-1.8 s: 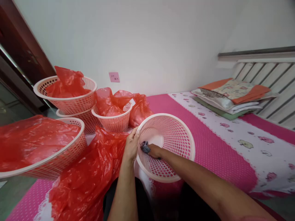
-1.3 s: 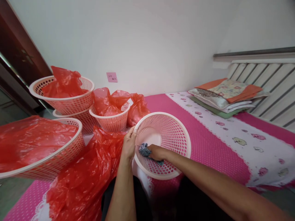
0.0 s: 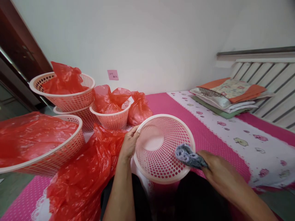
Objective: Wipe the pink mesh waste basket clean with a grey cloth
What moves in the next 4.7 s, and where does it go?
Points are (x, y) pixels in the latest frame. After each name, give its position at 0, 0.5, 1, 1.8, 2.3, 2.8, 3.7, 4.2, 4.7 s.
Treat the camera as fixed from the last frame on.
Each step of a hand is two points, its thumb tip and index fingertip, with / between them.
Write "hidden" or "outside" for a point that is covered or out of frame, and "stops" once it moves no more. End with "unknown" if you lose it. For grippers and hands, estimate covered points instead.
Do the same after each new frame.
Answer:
pink mesh waste basket: (164, 147) (165, 148) (164, 147) (165, 148) (166, 147) (166, 148) (170, 138) (168, 144) (168, 145)
grey cloth: (188, 157) (155, 139) (147, 148) (149, 152) (156, 174) (181, 171) (167, 167) (164, 146) (151, 142)
left hand: (143, 129)/(145, 125) (144, 128)/(147, 126) (143, 129)/(147, 126) (143, 129)/(146, 126) (144, 129)/(147, 125) (144, 129)/(147, 126) (151, 135)/(147, 123) (146, 135)/(147, 125) (147, 132)/(148, 126)
right hand: (202, 164)/(196, 165) (164, 144)/(157, 144) (149, 154)/(148, 152) (151, 157)/(148, 159) (165, 178)/(161, 179) (184, 179)/(176, 181) (171, 171)/(165, 169) (164, 146)/(162, 144) (150, 144)/(150, 141)

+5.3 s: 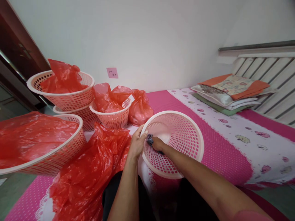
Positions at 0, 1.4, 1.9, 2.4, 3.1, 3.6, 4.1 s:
pink mesh waste basket: (171, 144) (172, 146) (171, 147) (170, 151) (172, 150) stops
grey cloth: (150, 140) (189, 186) (200, 173) (212, 160) (160, 133) (154, 144) (154, 145)
left hand: (149, 130)/(150, 124) (150, 131)/(151, 125) (148, 139)/(150, 126) (153, 135)/(153, 125) (151, 132)/(153, 126) stops
right hand: (149, 143)/(147, 143) (200, 185)/(188, 188) unknown

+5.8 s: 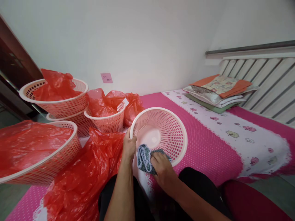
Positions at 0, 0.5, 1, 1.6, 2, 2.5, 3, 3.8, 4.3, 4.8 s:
pink mesh waste basket: (159, 138) (162, 140) (162, 141) (162, 142) (163, 142) (165, 145) stops
grey cloth: (148, 160) (158, 182) (187, 159) (163, 196) (181, 160) (144, 116) (137, 127) (148, 118) (157, 114) (175, 117)
left hand: (138, 136)/(137, 125) (140, 138)/(141, 126) (140, 138)/(140, 126) (140, 139)/(141, 126) (141, 140)/(143, 126) (142, 139)/(142, 125) (142, 137)/(139, 126) unknown
right hand: (153, 169)/(149, 166) (165, 191)/(163, 192) (186, 163)/(182, 160) (165, 203)/(155, 179) (179, 151)/(176, 149) (147, 128)/(143, 113) (137, 129)/(133, 128) (150, 118)/(143, 115) (160, 117)/(158, 113) (172, 120)/(175, 113)

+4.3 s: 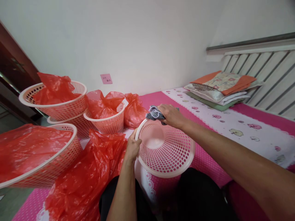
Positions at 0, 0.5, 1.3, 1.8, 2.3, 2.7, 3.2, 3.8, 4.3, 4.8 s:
grey cloth: (157, 114) (175, 117) (196, 154) (189, 172) (162, 187) (154, 184) (174, 167) (180, 131) (186, 137) (153, 122)
left hand: (142, 141)/(144, 127) (143, 141)/(145, 127) (147, 141)/(149, 127) (147, 142)/(149, 128) (147, 143)/(149, 128) (149, 136)/(149, 127) (143, 133)/(144, 125) (146, 134)/(147, 127) (146, 141)/(143, 125) (147, 142)/(147, 127)
right hand: (160, 117)/(157, 113) (172, 120)/(175, 113) (192, 149)/(192, 148) (186, 163)/(185, 161) (165, 173)/(158, 177) (154, 175)/(148, 179) (169, 176)/(170, 163) (180, 132)/(180, 127) (184, 134)/(185, 133) (159, 127)/(154, 116)

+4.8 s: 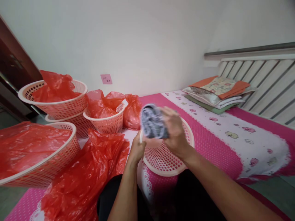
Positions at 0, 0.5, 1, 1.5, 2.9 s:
pink mesh waste basket: (166, 145) (165, 144) (165, 143) (165, 143) (162, 140)
grey cloth: (153, 122) (142, 130) (153, 117) (174, 116) hidden
right hand: (159, 127)/(155, 116) (142, 129)/(135, 127) (157, 117)/(152, 113) (174, 121)/(174, 115) unknown

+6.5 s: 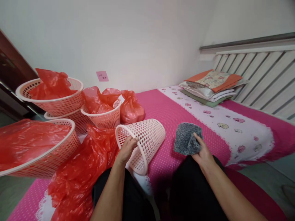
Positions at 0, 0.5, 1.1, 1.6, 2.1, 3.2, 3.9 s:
pink mesh waste basket: (142, 142) (145, 137) (144, 136) (143, 136) stops
grey cloth: (188, 139) (185, 142) (181, 140) (182, 123) (165, 127) (144, 130) (139, 137)
left hand: (141, 139)/(140, 139) (139, 137)/(140, 141) (131, 136)/(136, 136) (129, 140)/(139, 140) (130, 134)/(138, 135) (129, 138)/(138, 135) (130, 141)/(137, 139)
right hand: (191, 132)/(190, 131) (187, 136)/(186, 136) (183, 135)/(182, 134) (187, 115)/(187, 115) (165, 125)/(165, 124) (143, 128)/(141, 123) (141, 146)/(134, 139)

